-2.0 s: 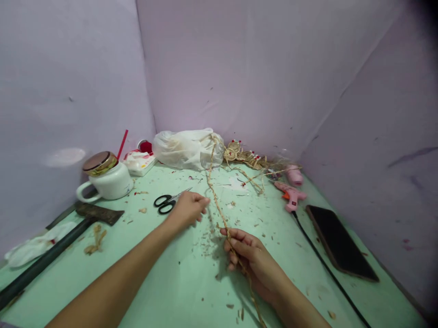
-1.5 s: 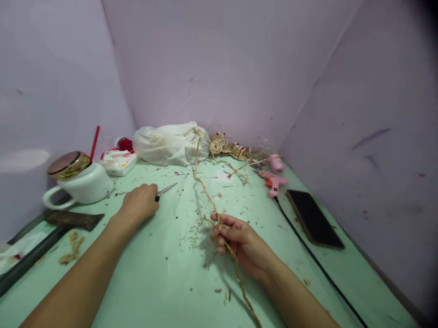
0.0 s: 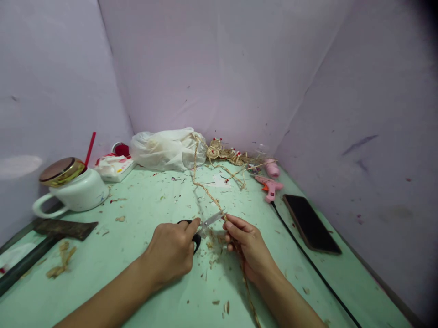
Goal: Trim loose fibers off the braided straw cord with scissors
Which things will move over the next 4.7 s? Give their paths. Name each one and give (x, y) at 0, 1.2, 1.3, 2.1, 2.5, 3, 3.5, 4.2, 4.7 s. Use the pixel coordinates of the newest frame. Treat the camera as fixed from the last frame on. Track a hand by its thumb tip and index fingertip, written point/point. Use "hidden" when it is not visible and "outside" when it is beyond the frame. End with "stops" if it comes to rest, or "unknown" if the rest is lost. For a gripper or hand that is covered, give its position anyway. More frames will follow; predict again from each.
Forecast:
black-handled scissors: (202, 225) (191, 213) (192, 213) (202, 224) (200, 223) (201, 223) (198, 217) (194, 214) (201, 219)
left hand: (190, 242)/(200, 220) (193, 227)/(196, 220) (194, 229)/(197, 223) (192, 241)/(202, 225) (187, 239)/(200, 218) (187, 239)/(200, 218) (186, 234)/(201, 221) (185, 229)/(197, 216) (187, 237)/(198, 215)
right hand: (223, 222)/(223, 216) (226, 232)/(225, 227) (228, 234)/(227, 230) (224, 225)/(218, 214) (227, 226)/(221, 218) (227, 227)/(222, 218) (226, 227)/(219, 214) (223, 222)/(221, 221) (228, 221)/(223, 214)

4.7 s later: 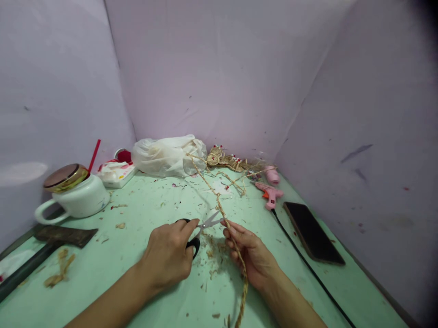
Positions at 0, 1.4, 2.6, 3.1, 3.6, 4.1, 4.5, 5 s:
left hand: (188, 245)/(198, 222) (184, 239)/(194, 219) (178, 239)/(193, 219) (187, 243)/(199, 220) (183, 240)/(197, 220) (188, 237)/(197, 217) stops
right hand: (228, 229)/(224, 222) (229, 227)/(225, 216) (226, 229)/(221, 217) (230, 226)/(225, 216) (228, 228)/(223, 217) (231, 228)/(224, 218) (230, 238)/(223, 222) (229, 225)/(222, 226)

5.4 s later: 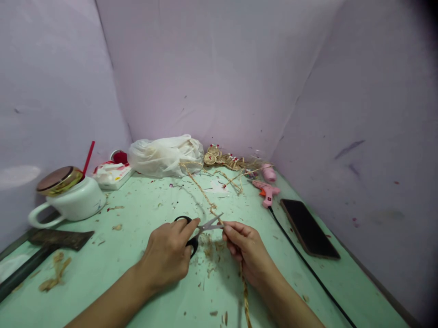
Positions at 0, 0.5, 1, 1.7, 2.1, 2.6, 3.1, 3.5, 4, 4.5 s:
black-handled scissors: (201, 228) (201, 232) (202, 235) (197, 235) (161, 208) (150, 219) stops
braided straw cord: (220, 221) (216, 234) (216, 239) (213, 234) (216, 230) (213, 233) (197, 248) (201, 240) (200, 241) (204, 235)
left hand: (185, 242)/(199, 220) (178, 245)/(200, 222) (178, 244)/(201, 224) (173, 245)/(197, 230) (155, 217)/(158, 216) (173, 218)/(169, 233) (193, 215)/(194, 217) (198, 217)/(199, 225) (198, 219)/(196, 216) (200, 221)/(199, 221)
right hand: (223, 226)/(219, 228) (222, 242)/(215, 238) (221, 244)/(215, 242) (220, 242)/(215, 241) (220, 236)/(219, 234) (217, 237)/(217, 239) (203, 259)/(206, 260) (202, 253)/(201, 252) (201, 251)/(199, 251) (205, 251)/(200, 243)

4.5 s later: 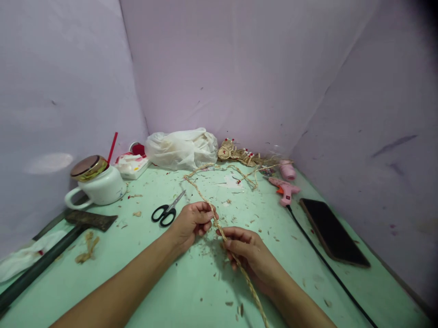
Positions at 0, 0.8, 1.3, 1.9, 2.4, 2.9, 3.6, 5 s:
black-handled scissors: (169, 208) (184, 203) (195, 200) (213, 215) (210, 214) (200, 205) (218, 218) (217, 227)
braided straw cord: (220, 228) (236, 218) (239, 216) (239, 214) (239, 213) (239, 215) (241, 216) (234, 231)
right hand: (222, 243)/(216, 234) (236, 228)/(233, 222) (239, 227)/(235, 220) (240, 225)/(235, 217) (241, 225)/(235, 217) (238, 226)/(234, 219) (242, 221)/(240, 217) (236, 232)/(232, 229)

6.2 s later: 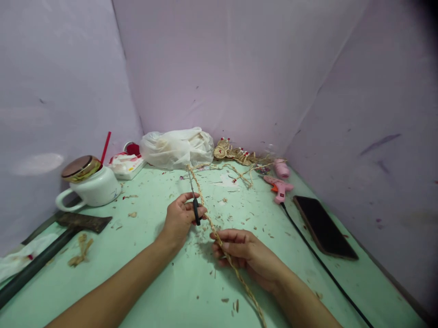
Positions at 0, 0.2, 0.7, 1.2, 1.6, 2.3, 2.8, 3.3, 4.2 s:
black-handled scissors: (195, 200) (200, 203) (205, 210) (208, 212) (214, 219) (214, 224) (200, 206) (207, 213) (209, 221)
braided straw cord: (213, 228) (215, 227) (215, 233) (218, 231) (235, 217) (230, 225) (228, 221) stops
left hand: (207, 208)/(198, 196) (214, 212)/(203, 200) (216, 219)/(208, 206) (221, 220)/(211, 208) (203, 236)/(214, 218) (195, 232)/(214, 216) (195, 221)/(206, 211) (199, 227)/(210, 216) (192, 233)/(210, 216)
right hand: (221, 246)/(214, 237) (221, 239)/(212, 231) (216, 244)/(215, 245) (217, 237)/(215, 238) (238, 222)/(234, 217) (233, 231)/(226, 226) (233, 231)/(229, 225) (232, 228)/(225, 219) (230, 223)/(231, 233)

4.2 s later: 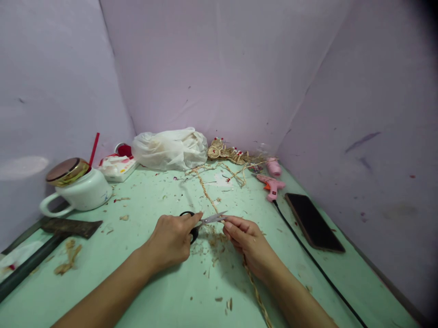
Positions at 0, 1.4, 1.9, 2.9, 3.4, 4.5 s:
black-handled scissors: (202, 221) (190, 207) (191, 200) (209, 222) (207, 225) (201, 216)
braided straw cord: (222, 220) (217, 221) (203, 228) (217, 224) stops
left hand: (185, 234)/(203, 216) (202, 213)/(195, 204) (205, 206)/(195, 197) (194, 239)/(208, 214) (192, 242)/(208, 219) (202, 230)/(206, 220)
right hand: (222, 222)/(223, 232) (222, 230)/(214, 222) (203, 240)/(204, 232) (221, 230)/(217, 223) (219, 231)/(215, 226) (223, 238)/(215, 225)

